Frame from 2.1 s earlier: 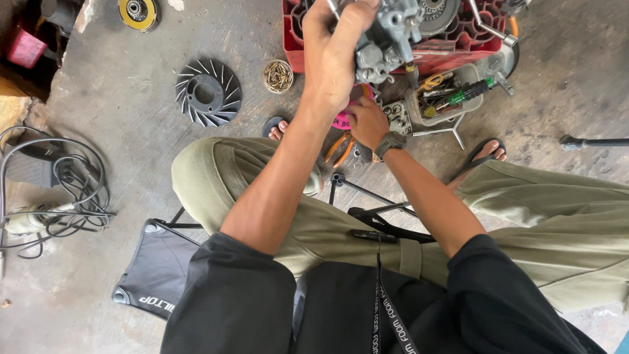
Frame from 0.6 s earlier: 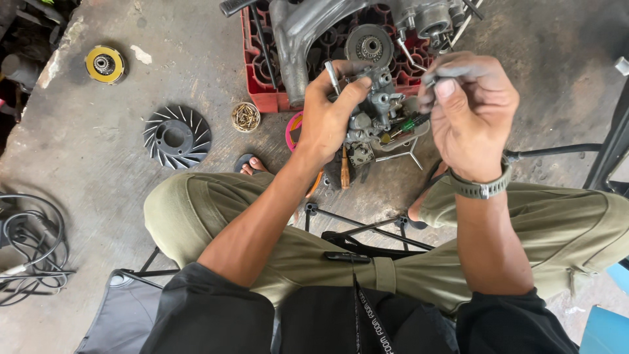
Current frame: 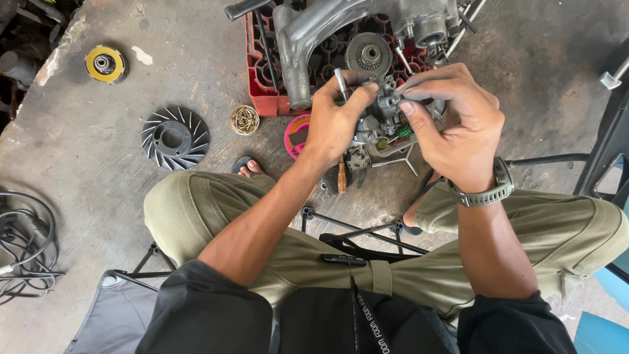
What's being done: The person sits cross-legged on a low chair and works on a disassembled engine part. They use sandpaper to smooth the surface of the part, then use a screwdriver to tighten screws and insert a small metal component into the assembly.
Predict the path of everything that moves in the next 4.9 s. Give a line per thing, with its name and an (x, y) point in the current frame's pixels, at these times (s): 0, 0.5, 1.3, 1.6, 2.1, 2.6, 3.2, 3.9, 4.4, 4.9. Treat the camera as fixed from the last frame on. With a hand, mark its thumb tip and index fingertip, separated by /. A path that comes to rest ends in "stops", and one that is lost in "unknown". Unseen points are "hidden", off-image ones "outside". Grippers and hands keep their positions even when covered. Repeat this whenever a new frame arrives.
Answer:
grey metal carburetor: (375, 110) (375, 113) (378, 112) (379, 112) (378, 112) (381, 113) (382, 113) (372, 109) (375, 110) (384, 122)
yellow and black screwdriver: hidden hidden hidden hidden hidden hidden hidden (379, 135) (453, 99) (564, 113)
left hand: (373, 86)/(374, 83) (376, 88)/(376, 84) (378, 87)/(376, 80) (378, 88)/(375, 79) (380, 89)/(376, 81) (383, 92)/(377, 79) (384, 92)/(377, 78) (375, 88)/(368, 83) (372, 87)/(370, 85) (377, 101)/(386, 97)
right hand: (399, 99)/(410, 94) (399, 99)/(406, 98) (407, 105)/(406, 99) (403, 102)/(403, 96) (401, 105)/(405, 99) (407, 107)/(408, 103) (415, 115)/(413, 99) (375, 164)/(381, 133) (469, 105)/(485, 75) outside

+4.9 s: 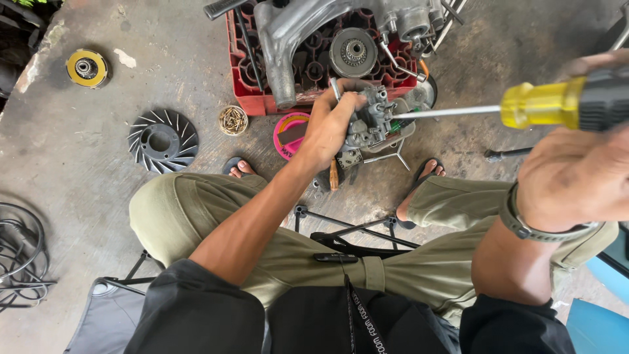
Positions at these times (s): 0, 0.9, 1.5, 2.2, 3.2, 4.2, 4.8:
grey metal carburetor: (368, 119) (370, 123) (369, 129) (370, 132) (378, 133) stops
yellow and black screwdriver: (541, 105) (501, 100) (494, 97) (468, 94) (480, 77) (486, 80) (483, 90)
left hand: (360, 98)/(369, 93) (364, 101)/(375, 99) (366, 108)/(375, 107) (368, 107)/(374, 113) (374, 114)/(385, 111) (371, 110)/(382, 107) (372, 111)/(382, 114)
right hand: outside (567, 109)/(611, 57) (454, 110)/(502, 54) (421, 106)/(410, 106) (419, 109)/(414, 115) (428, 113)/(415, 101) (433, 113)/(422, 99)

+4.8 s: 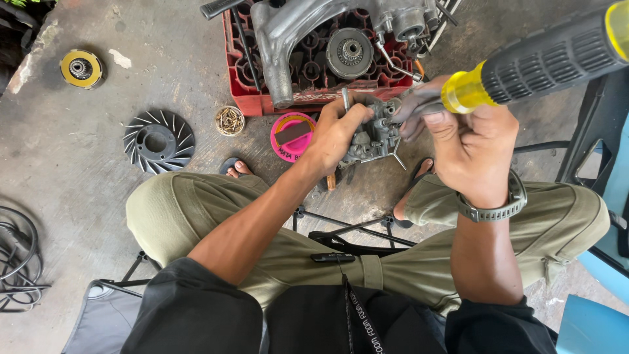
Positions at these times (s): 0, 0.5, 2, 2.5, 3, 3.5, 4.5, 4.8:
yellow and black screwdriver: (479, 87) (493, 86) (488, 106) (495, 105) (491, 104) (484, 107) (478, 92) (486, 115)
right hand: (430, 110)/(418, 96) (418, 108)/(432, 100) (426, 115)/(451, 109) (426, 110)/(450, 115) (422, 108)/(426, 119) (417, 111)/(457, 112) (423, 110)/(426, 104) (426, 119)/(452, 112)

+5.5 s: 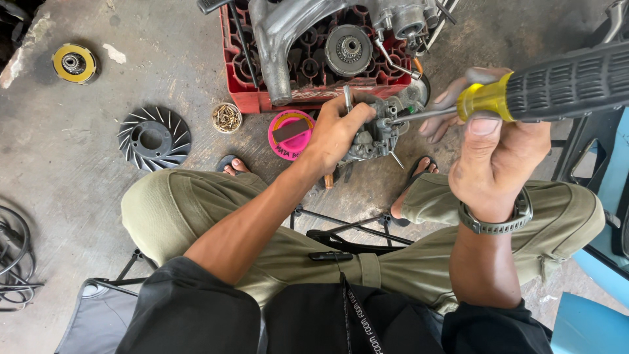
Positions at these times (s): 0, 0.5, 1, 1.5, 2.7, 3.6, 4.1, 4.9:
yellow and black screwdriver: (496, 100) (495, 102) (510, 105) (494, 107) (493, 113) (492, 115) (495, 125) (499, 114)
right hand: (482, 116)/(471, 80) (484, 120)/(470, 85) (468, 106)/(498, 92) (464, 112)/(472, 91) (467, 126)/(471, 90) (455, 121)/(478, 101) (461, 126)/(511, 103) (471, 121)/(513, 88)

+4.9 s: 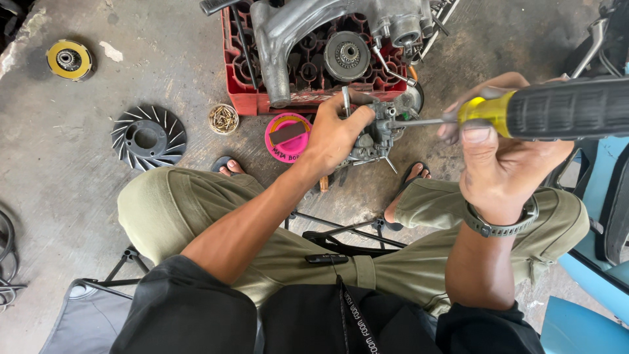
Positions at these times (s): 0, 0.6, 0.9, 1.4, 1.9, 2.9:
grey metal carburetor: (372, 132) (370, 128) (369, 127) (370, 124) (373, 119) (350, 93)
yellow and black screwdriver: (498, 115) (500, 127) (491, 136) (499, 127) (516, 141) (491, 161)
left hand: (369, 112)/(374, 111) (368, 107)/(372, 104) (364, 106)/(367, 105) (364, 106)/(371, 95) (366, 102)/(368, 92) (351, 94)/(351, 65)
right hand: (472, 121)/(511, 91) (472, 132)/(472, 104) (458, 144)/(472, 108) (471, 137)/(495, 109) (495, 146)/(508, 112) (487, 178)/(567, 170)

